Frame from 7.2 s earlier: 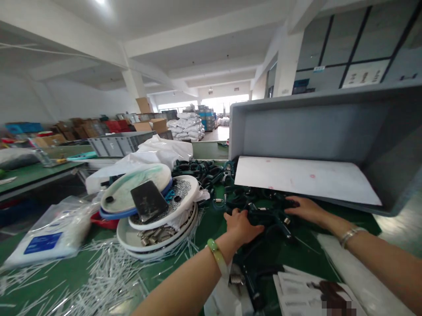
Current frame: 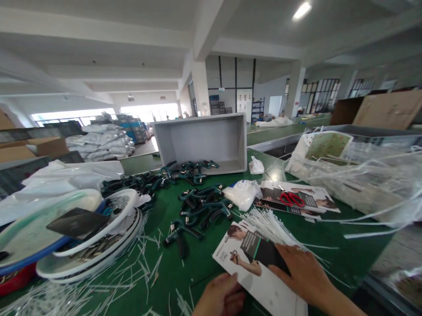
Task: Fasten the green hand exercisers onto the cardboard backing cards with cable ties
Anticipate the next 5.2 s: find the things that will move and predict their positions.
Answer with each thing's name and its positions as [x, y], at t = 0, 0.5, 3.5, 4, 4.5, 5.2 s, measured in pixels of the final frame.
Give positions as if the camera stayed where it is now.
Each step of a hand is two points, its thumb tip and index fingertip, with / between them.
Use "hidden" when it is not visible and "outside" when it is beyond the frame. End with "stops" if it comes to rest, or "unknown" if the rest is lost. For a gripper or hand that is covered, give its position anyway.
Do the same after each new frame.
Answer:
stack of printed backing cards: [257, 266] [248, 252] hidden [214, 212] stops
stack of printed backing cards: [297, 197] [297, 197] [286, 201] [285, 202] [284, 203] [312, 196]
red-handled scissors: [291, 199] [291, 199] [291, 199] [291, 199] [291, 199] [290, 185]
left hand: [235, 269]/[240, 274] [240, 243]/[235, 237] unknown
right hand: [272, 258]/[275, 242] [263, 252]/[265, 237] [304, 209]/[306, 193] [303, 192]/[309, 197] [304, 188]/[306, 193] [326, 185]/[326, 185]

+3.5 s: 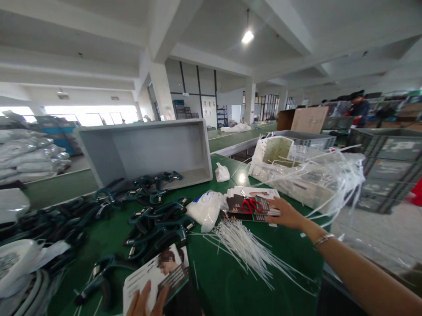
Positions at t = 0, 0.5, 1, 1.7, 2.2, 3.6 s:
stack of printed backing cards: [252, 204] [253, 202] [253, 201] [271, 192] [271, 188] [263, 189]
red-handled scissors: [250, 206] [250, 206] [250, 206] [252, 193] [231, 191] [212, 190]
right hand: [267, 218]/[266, 200] [264, 198]/[269, 203] [264, 194]/[267, 200] [281, 192]/[282, 192] [285, 190]/[283, 190] [273, 190]/[276, 186]

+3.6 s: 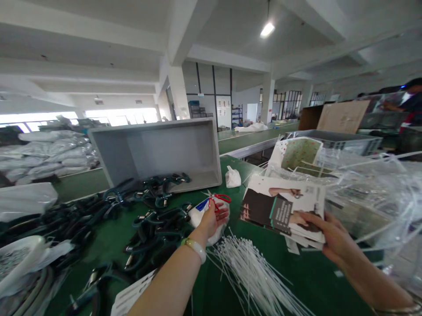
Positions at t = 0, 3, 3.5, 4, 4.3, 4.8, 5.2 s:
stack of printed backing cards: [132, 296] hidden outside outside outside hidden hidden
stack of printed backing cards: [282, 208] outside outside hidden hidden hidden hidden
red-handled scissors: [218, 202] [254, 236] stops
white cable tie: hidden hidden hidden hidden hidden [231, 233] [174, 264]
right hand: [298, 214]/[300, 207] outside/[149, 298] outside/[148, 294] outside/[144, 285] [234, 253]/[243, 261] [230, 239]/[232, 244] [169, 264]/[179, 263]

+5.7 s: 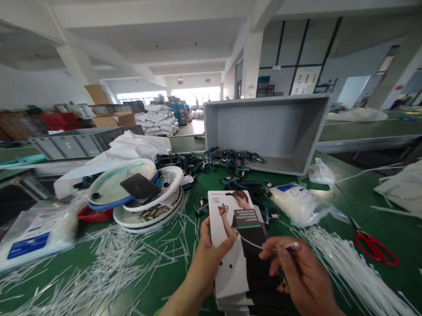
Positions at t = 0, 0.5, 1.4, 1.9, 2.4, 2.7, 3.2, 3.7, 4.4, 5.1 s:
printed backing card: [239, 241] [249, 241] [235, 238] [228, 237] [263, 253] [261, 246] [243, 238] [246, 238] [242, 240] [242, 240]
white cable tie: [264, 247] [271, 257] hidden hidden [228, 252] [275, 210] [299, 211] hidden hidden hidden
white cable tie: hidden hidden hidden hidden hidden hidden hidden hidden [344, 271] [258, 261]
left hand: [236, 236]/[217, 217] [247, 246]/[230, 225] unknown
right hand: [281, 250]/[272, 249] [273, 262]/[265, 255] unknown

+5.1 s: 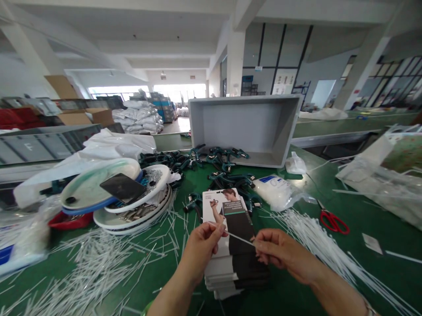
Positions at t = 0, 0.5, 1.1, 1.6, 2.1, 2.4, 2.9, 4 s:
printed backing card: [226, 224] [226, 224] [226, 224] [226, 224] [226, 224] [224, 223] [226, 227] [239, 205]
white cable tie: [240, 239] [234, 235] [234, 230] [249, 231] [242, 232] [240, 230] [246, 233] [253, 220]
left hand: [226, 225]/[224, 234] [220, 221]/[218, 233] [224, 224]/[225, 237] [209, 239]/[203, 232] [212, 239]/[204, 231] [205, 232]/[201, 236] [220, 242]/[220, 240] [240, 225]/[245, 221]
right hand: [252, 241]/[258, 252] [250, 265]/[243, 240] [236, 226]/[231, 229] [250, 229]/[252, 237] [240, 231]/[245, 240] [238, 229]/[242, 237] [236, 232]/[240, 245] [258, 236]/[253, 223]

